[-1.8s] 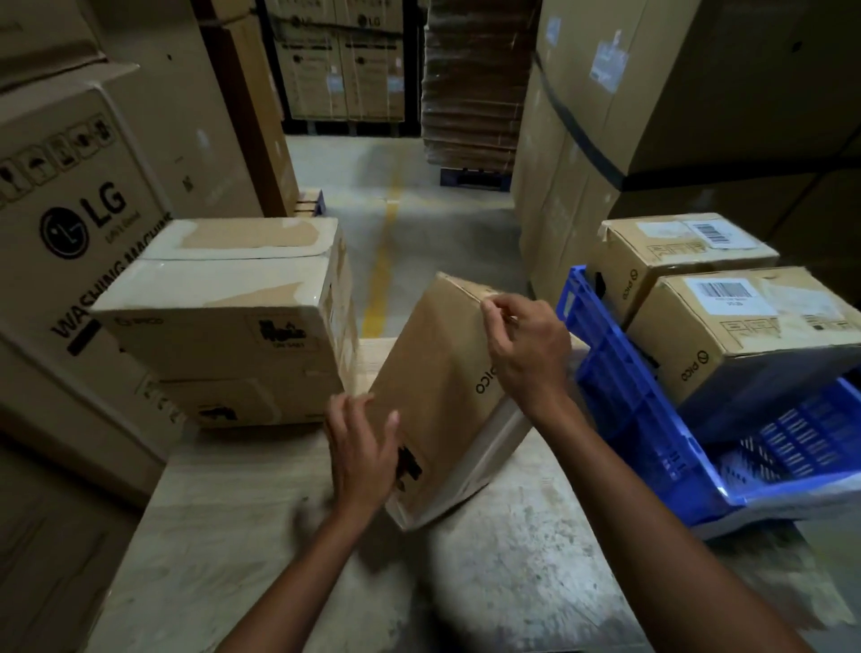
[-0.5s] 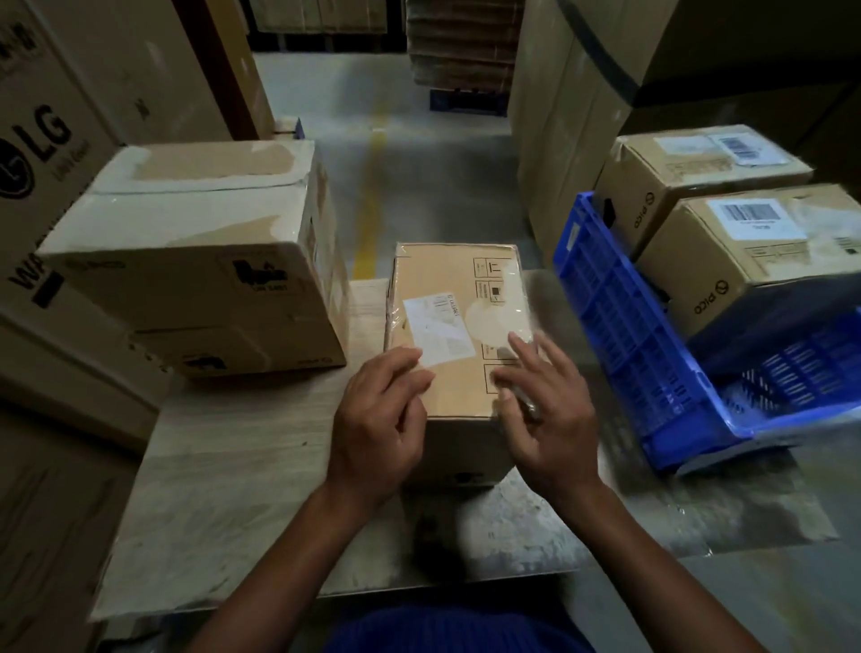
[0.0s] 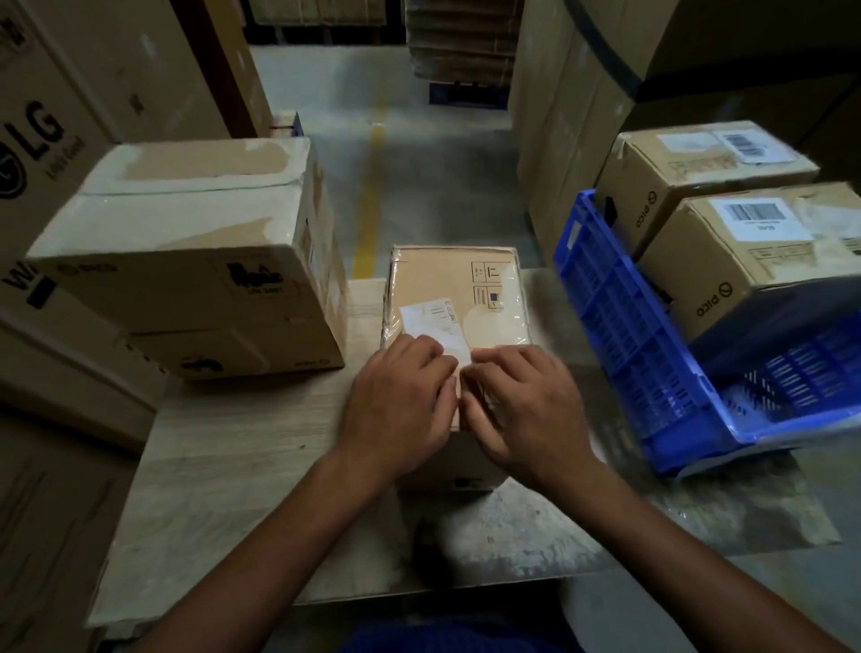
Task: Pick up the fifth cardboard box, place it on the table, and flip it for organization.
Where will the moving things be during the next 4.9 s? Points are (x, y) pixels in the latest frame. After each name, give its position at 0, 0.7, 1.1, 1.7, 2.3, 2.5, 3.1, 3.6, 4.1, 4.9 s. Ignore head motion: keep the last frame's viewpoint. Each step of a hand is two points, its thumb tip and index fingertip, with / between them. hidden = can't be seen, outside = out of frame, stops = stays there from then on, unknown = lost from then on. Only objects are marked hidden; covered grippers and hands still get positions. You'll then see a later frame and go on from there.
brown PICO cardboard box: (455, 361) (453, 368) (455, 366) (452, 359) (452, 401) (451, 400) (456, 381) (458, 372) stops
left hand: (449, 379)/(447, 369) (454, 317)/(451, 308) (408, 268)/(390, 272) (328, 288)/(393, 301) (361, 356)/(403, 376) (362, 324)/(396, 361) (376, 274)/(421, 290) (371, 342)/(411, 337) (419, 397)/(424, 370) (458, 345)/(457, 305)
right hand: (468, 393)/(474, 374) (458, 330)/(459, 291) (478, 299)/(519, 271) (573, 301)/(521, 328) (535, 388)/(498, 408) (534, 346)/(503, 373) (555, 301)/(501, 326) (548, 345)/(495, 352) (516, 380)/(509, 337) (461, 366)/(457, 315)

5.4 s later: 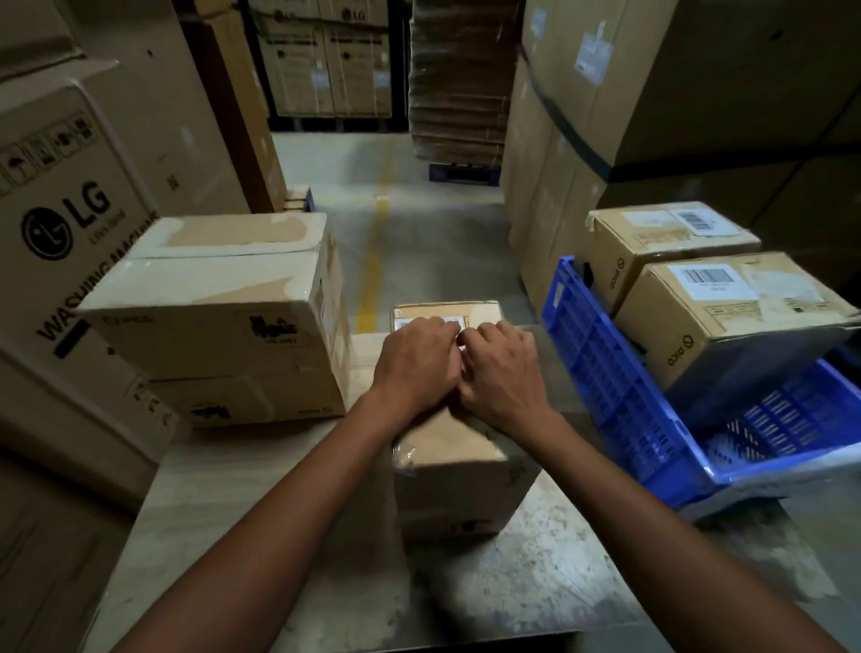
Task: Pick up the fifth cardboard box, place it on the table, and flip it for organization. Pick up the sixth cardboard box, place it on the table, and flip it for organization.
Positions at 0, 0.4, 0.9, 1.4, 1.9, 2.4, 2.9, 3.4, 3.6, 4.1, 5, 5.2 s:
brown PICO cardboard box: (459, 417) (460, 420) (484, 412) (529, 413) (468, 479) (318, 509) (221, 480) (203, 480) (203, 480) (203, 480) hidden hidden
left hand: (448, 342)/(447, 344) (427, 323)/(427, 308) (422, 344)/(445, 336) (472, 386)/(456, 388) (422, 453)/(396, 428) (264, 503)/(237, 468) (164, 473)/(151, 440) (177, 471)/(170, 430) (168, 461)/(176, 415) outside/(463, 542) outside outside
right hand: (458, 364)/(467, 358) (439, 360)/(463, 319) (482, 350)/(493, 341) (559, 360)/(578, 326) (557, 466)/(545, 445) (389, 488)/(412, 453) (271, 465)/(322, 430) (240, 473)/(277, 426) (237, 477)/(283, 424) outside/(559, 619) unknown

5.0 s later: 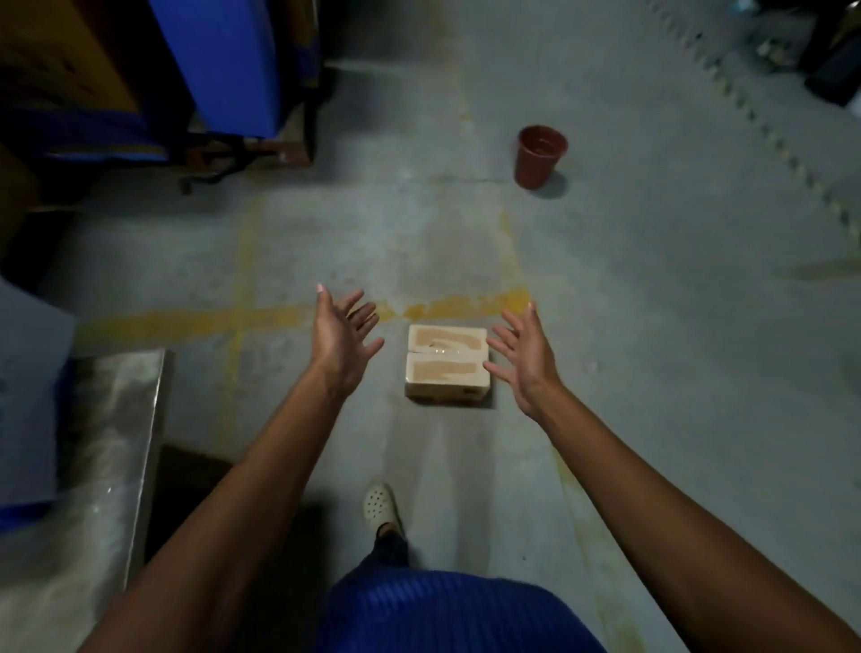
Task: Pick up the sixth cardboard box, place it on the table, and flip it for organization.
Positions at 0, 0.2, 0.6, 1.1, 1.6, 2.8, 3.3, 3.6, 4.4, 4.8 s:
PICO cardboard box with pale tape: (447, 362) (447, 362) (447, 362) (447, 362) (448, 357) (430, 270) (413, 303) (363, 377) outside outside
left hand: (325, 285)/(369, 291) (345, 257)/(381, 270) (389, 244)/(410, 263) (406, 304)/(413, 316) (409, 349)/(411, 361) (366, 226)/(368, 236) (311, 292)/(306, 301) (215, 410)/(220, 418) outside outside
right hand: (525, 304)/(501, 311) (534, 281)/(508, 295) (539, 269)/(519, 286) (496, 322)/(490, 336) (482, 355)/(485, 367) (490, 269)/(502, 258) (463, 254)/(472, 228) (392, 295)/(390, 273) outside outside

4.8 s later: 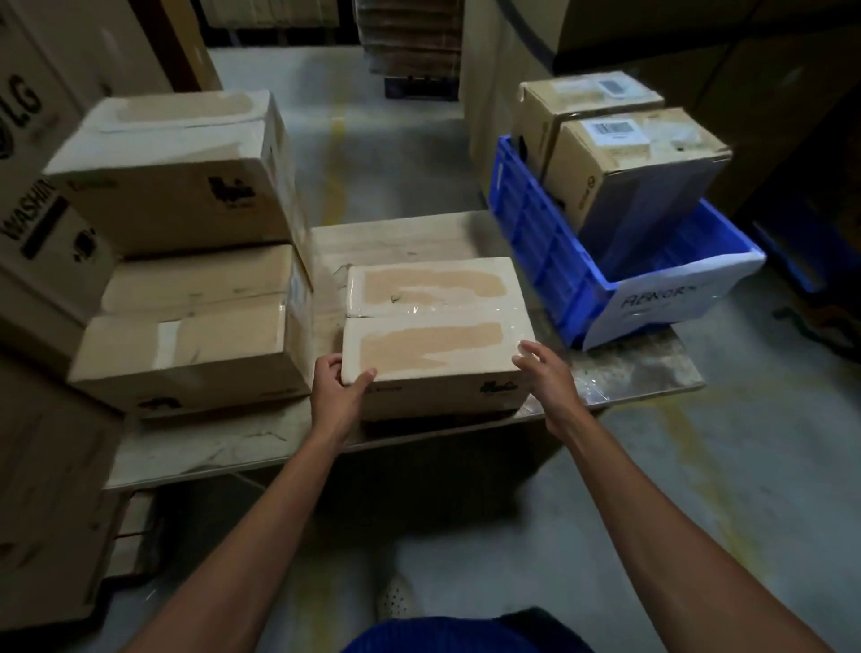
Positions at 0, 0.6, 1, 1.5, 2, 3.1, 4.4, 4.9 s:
PICO cardboard box with pale tape: (435, 337) (430, 286) (425, 276) stops
left hand: (373, 370)/(347, 360) (367, 329)/(370, 305) (407, 327)/(386, 305) (389, 299)/(385, 293) (399, 294)/(392, 285) (464, 248)/(461, 231) (402, 298)/(398, 285) (431, 297)/(427, 269)
right hand: (512, 360)/(517, 342) (485, 325)/(508, 283) (432, 322)/(434, 288) (410, 302)/(423, 296) (414, 293)/(416, 287) (466, 252)/(471, 241) (409, 299)/(408, 291) (439, 290)/(448, 276)

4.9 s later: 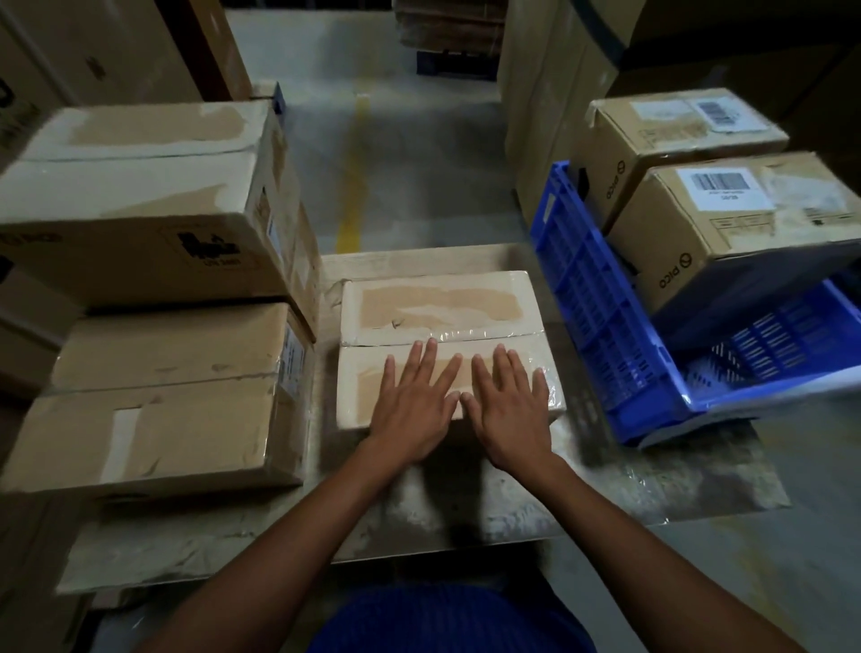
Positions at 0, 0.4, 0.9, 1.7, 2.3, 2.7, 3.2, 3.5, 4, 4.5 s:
PICO cardboard box with pale tape: (447, 354) (442, 361) (441, 315) (437, 308) stops
left hand: (456, 390)/(454, 350) (381, 310)/(343, 292) (342, 246)/(314, 243) (353, 323)/(361, 307) (389, 291)/(388, 284) (400, 286)/(394, 262) (460, 272)/(448, 249) (448, 292)/(443, 290) (466, 323)/(467, 308) (493, 272)/(491, 258)
right hand: (467, 390)/(478, 358) (488, 326)/(533, 298) (526, 257)/(546, 253) (445, 340)/(447, 300) (407, 312)/(417, 305) (404, 298)/(408, 273) (450, 286)/(463, 245) (456, 293)/(462, 275) (477, 309)/(476, 299) (488, 284)/(498, 264)

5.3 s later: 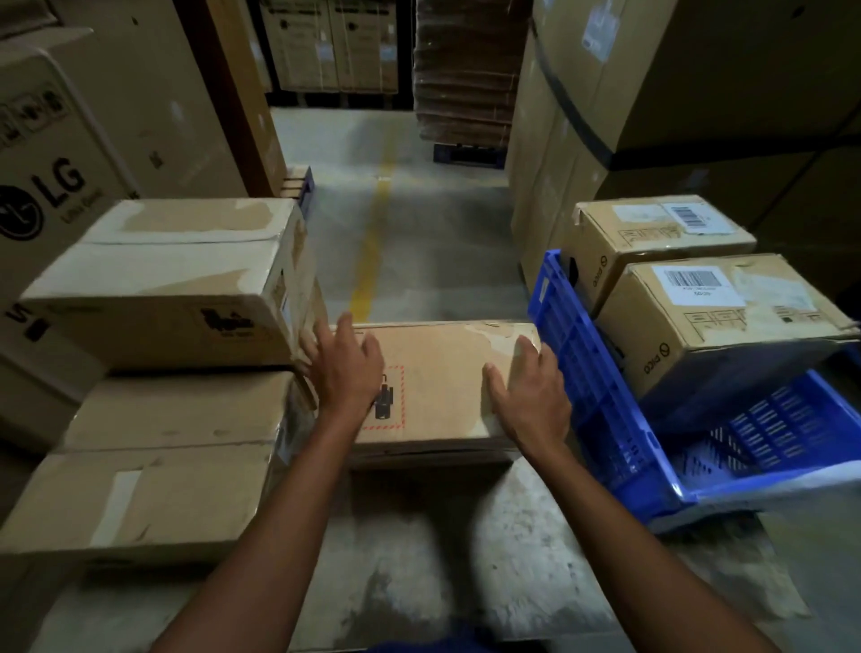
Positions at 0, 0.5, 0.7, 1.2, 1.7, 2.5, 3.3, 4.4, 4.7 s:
left hand: (369, 337)/(350, 318) (366, 364)/(356, 373) (369, 413)/(363, 409) (388, 430)/(389, 401) (391, 408)/(392, 375) (399, 363)/(391, 340) (471, 375)/(467, 355) (372, 353)/(346, 339) (355, 324)/(336, 317)
right hand: (490, 364)/(524, 337) (493, 363)/(524, 361) (488, 408)/(516, 407) (398, 433)/(402, 412) (394, 410)/(398, 379) (393, 380)/(405, 348) (474, 379)/(479, 353) (479, 378)/(510, 349) (503, 353)/(539, 339)

